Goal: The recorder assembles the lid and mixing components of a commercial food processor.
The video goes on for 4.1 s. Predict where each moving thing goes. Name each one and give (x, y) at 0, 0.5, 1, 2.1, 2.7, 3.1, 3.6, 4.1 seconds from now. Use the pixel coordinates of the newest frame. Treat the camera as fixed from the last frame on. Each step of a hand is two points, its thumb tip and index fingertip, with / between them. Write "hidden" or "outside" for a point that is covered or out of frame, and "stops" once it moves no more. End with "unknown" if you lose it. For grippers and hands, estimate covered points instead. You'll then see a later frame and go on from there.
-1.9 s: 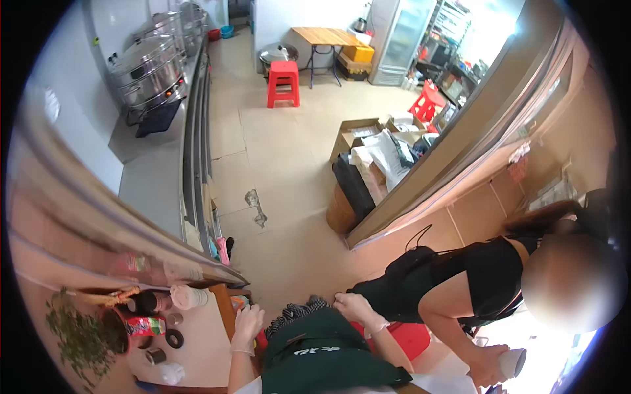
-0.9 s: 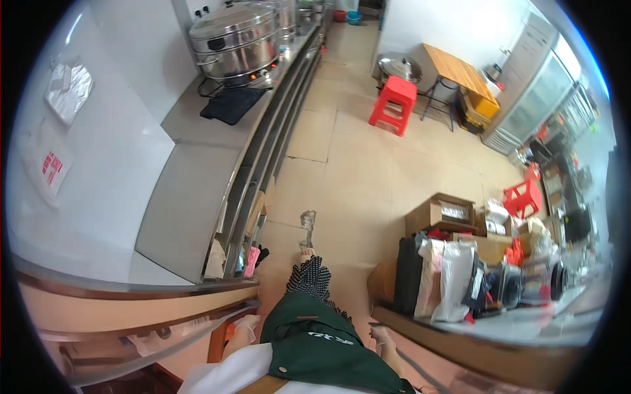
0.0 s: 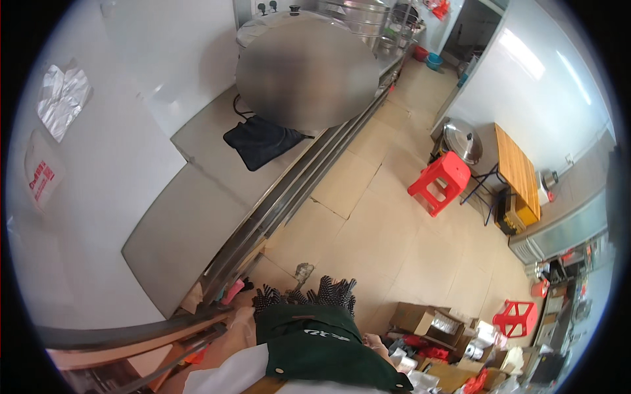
left hand: (259, 295)/(258, 290) (272, 313)/(272, 313) (262, 311)/(263, 311) (265, 309)/(267, 313) (268, 307)/(268, 309) stops
right hand: (363, 333)/(361, 334) (387, 279)/(387, 280) (375, 289)/(373, 292) stops

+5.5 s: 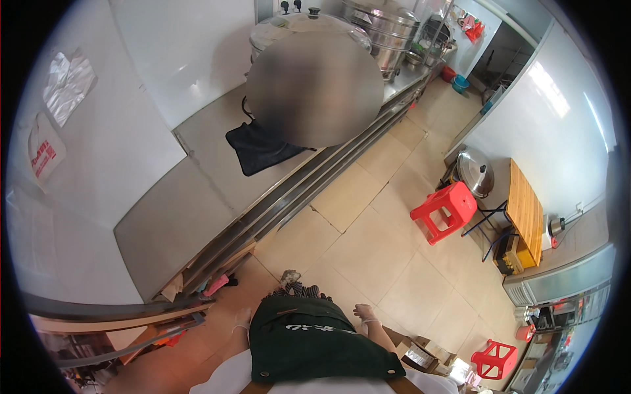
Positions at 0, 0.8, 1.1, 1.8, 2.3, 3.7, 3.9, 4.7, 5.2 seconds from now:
left hand: (249, 308)/(252, 310) (249, 309)/(252, 308) (250, 306)/(252, 307) (243, 295)/(240, 291) (303, 239)/(300, 242) (405, 124)/(400, 128) (393, 120)/(390, 122) (435, 93)/(434, 96) (460, 89)/(461, 91)
right hand: (356, 305)/(353, 307) (355, 308)/(352, 310) (355, 310)/(352, 312) (359, 322)/(356, 322) (382, 314)/(378, 318) (452, 163)/(451, 167) (460, 128)/(459, 131) (469, 119)/(467, 122) (482, 117)/(481, 120)

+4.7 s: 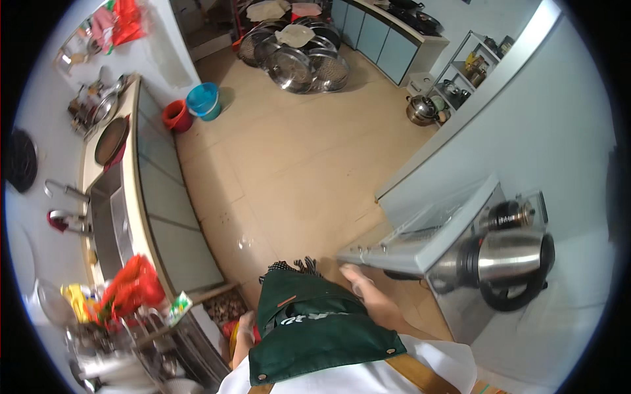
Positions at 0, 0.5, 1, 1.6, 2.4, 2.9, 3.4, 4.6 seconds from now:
stainless steel food processor bowl: hidden (493, 126) (493, 126) (493, 126) hidden hidden (486, 134) (429, 89)
clear round plastic lid: hidden hidden hidden hidden hidden hidden (485, 142) (432, 82)
left hand: (257, 312)/(259, 308) (234, 196)/(239, 194) (301, 106)/(302, 110) (352, 79)/(350, 78) (392, 88)/(391, 89) (398, 88)/(396, 90) (391, 79)/(388, 81) (425, 66)/(427, 71)
right hand: (342, 268)/(342, 267) (332, 193)/(333, 195) (365, 210)/(365, 211) (418, 131)/(415, 135) (488, 141)/(484, 142) (487, 144)/(484, 146) (477, 142)/(476, 142) (404, 95)/(402, 97)

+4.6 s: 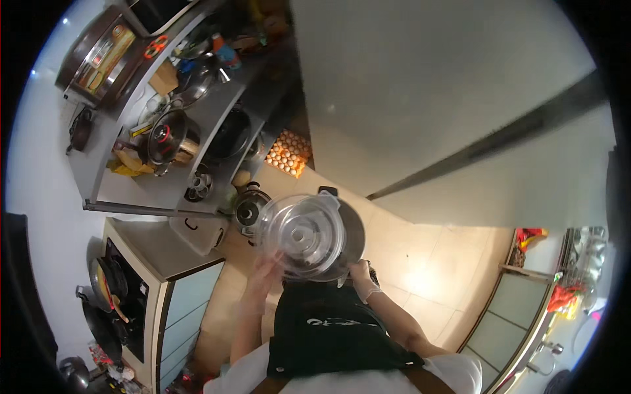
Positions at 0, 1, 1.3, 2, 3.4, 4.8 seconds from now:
stainless steel food processor bowl: (330, 236) (499, 325) (512, 325) (531, 312) (525, 331) (578, 173)
clear round plastic lid: (301, 234) (454, 255) (492, 256) (520, 256) (542, 269) (547, 152)
translucent rubber sealing ring: (344, 276) (464, 344) (480, 340) (508, 325) (506, 343) (572, 188)
white shaft with curved metal blades: (304, 236) (485, 320) (500, 319) (522, 306) (520, 323) (573, 169)
left hand: (271, 262)/(273, 252) (453, 243)/(447, 241) (496, 245)/(491, 241) (526, 247)/(521, 244) (547, 255)/(544, 255) (546, 151)/(543, 151)
right hand: (347, 264)/(345, 263) (470, 344)/(468, 343) (484, 342)/(481, 340) (510, 327)/(508, 324) (505, 345)/(504, 345) (575, 190)/(574, 189)

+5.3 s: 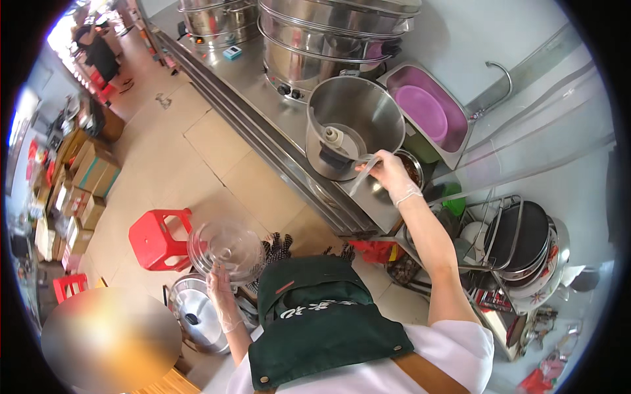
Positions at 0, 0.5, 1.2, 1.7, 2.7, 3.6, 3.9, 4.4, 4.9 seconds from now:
clear round plastic lid: (226, 252) (224, 196) (251, 166) (240, 167) (235, 164) (249, 192) (258, 192) (246, 206) (243, 214)
translucent rubber sealing ring: (362, 172) (367, 170) (248, 119) (235, 132) (240, 132) (250, 180) (262, 185) (239, 196) (236, 203)
white shaft with curved metal blades: (333, 137) (330, 133) (330, 133) (330, 133) (330, 133) (330, 133) (330, 135) (331, 130) (351, 137)
left hand: (211, 276)/(213, 270) (201, 216)/(206, 209) (216, 194)/(225, 190) (207, 202)/(217, 196) (206, 195)/(217, 191) (249, 211)/(241, 205) (247, 219)/(241, 214) (232, 226)/(229, 225) (232, 234)/(229, 234)
right hand: (377, 153)/(370, 159) (410, 181)/(405, 174) (288, 125)/(267, 108) (280, 95)/(274, 86) (281, 101)/(276, 82) (265, 171)/(257, 158) (335, 146)/(334, 128) (350, 129)/(344, 117) (366, 129)/(366, 127)

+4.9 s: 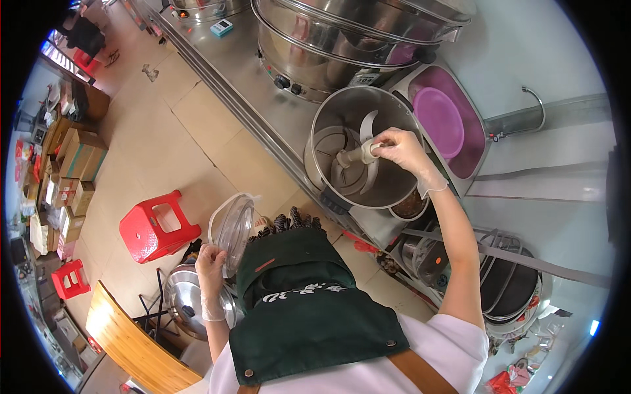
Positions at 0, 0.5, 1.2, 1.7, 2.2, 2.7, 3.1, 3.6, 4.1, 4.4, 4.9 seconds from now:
clear round plastic lid: (235, 232) (237, 231) (224, 228) (171, 162) (132, 86) (102, 80) (99, 49) (119, 10) outside outside outside
translucent rubber sealing ring: (227, 221) (231, 219) (216, 216) (177, 158) (136, 79) (106, 74) (104, 44) (123, 8) outside outside outside
white shaft with curved metal blades: (359, 155) (356, 155) (410, 111) (309, 112) (181, 89) (128, 54) (123, 24) outside outside stops
left hand: (225, 255)/(221, 255) (227, 253)/(223, 255) (215, 251)/(212, 252) (180, 195)/(173, 192) (143, 113)/(138, 109) (110, 94)/(107, 94) (99, 66)/(97, 63) (112, 26)/(112, 22) (130, 7)/(132, 4) (144, 7)/(148, 2) outside
right hand: (378, 149)/(378, 145) (369, 156)/(370, 146) (478, 119)/(481, 114) (390, 124)/(403, 113) (223, 89)/(226, 78) (146, 51)/(148, 44) (137, 23)/(138, 18) outside outside outside outside

